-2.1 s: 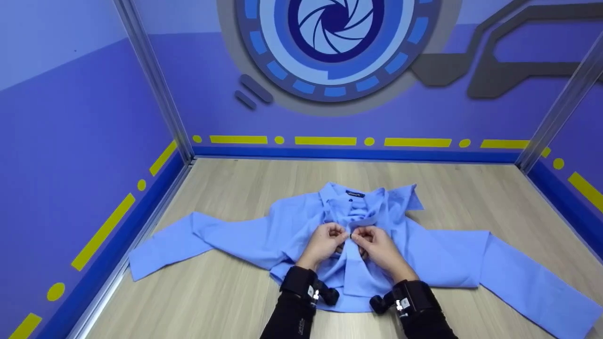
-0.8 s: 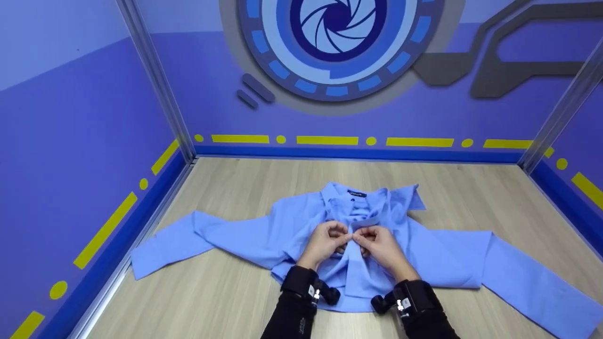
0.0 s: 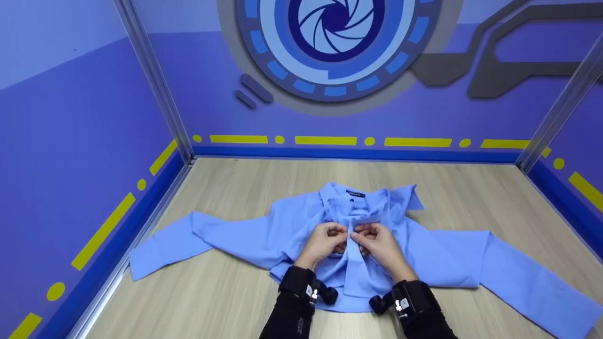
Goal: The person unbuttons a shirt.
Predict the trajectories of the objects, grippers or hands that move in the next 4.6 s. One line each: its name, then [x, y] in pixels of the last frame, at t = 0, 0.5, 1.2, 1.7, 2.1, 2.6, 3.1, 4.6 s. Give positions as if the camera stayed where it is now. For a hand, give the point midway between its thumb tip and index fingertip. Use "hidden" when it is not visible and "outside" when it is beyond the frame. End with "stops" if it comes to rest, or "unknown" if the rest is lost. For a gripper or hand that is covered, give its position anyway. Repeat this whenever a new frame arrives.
light blue button-up shirt: [353, 250] [352, 248] [350, 253] [352, 255] [353, 265] [350, 265] [351, 263] [350, 241]
left hand: [352, 238] [349, 234] [338, 234] [335, 275] [336, 291] [327, 236] [326, 200] [316, 153]
right hand: [356, 236] [360, 235] [364, 248] [371, 265] [373, 277] [403, 222] [419, 210] [391, 163]

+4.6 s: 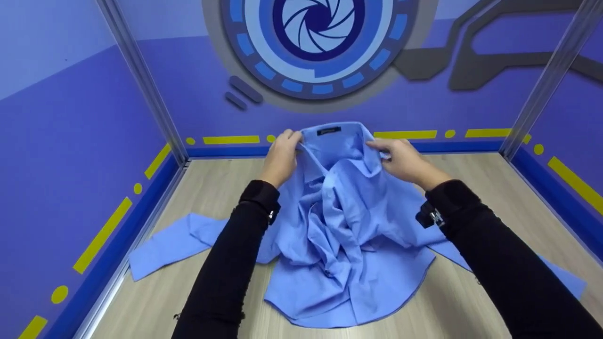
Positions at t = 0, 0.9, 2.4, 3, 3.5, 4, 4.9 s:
left hand: [305, 150] [313, 151] [318, 167] [319, 174] [307, 216] unknown
right hand: [377, 155] [369, 157] [372, 165] [371, 172] [368, 225] [389, 211] [409, 248]

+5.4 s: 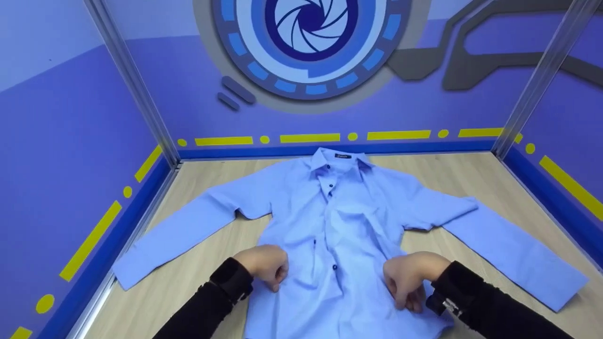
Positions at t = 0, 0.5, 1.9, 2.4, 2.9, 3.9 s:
left hand: [279, 289] [301, 237] unknown
right hand: [405, 307] [384, 220] [467, 226] unknown

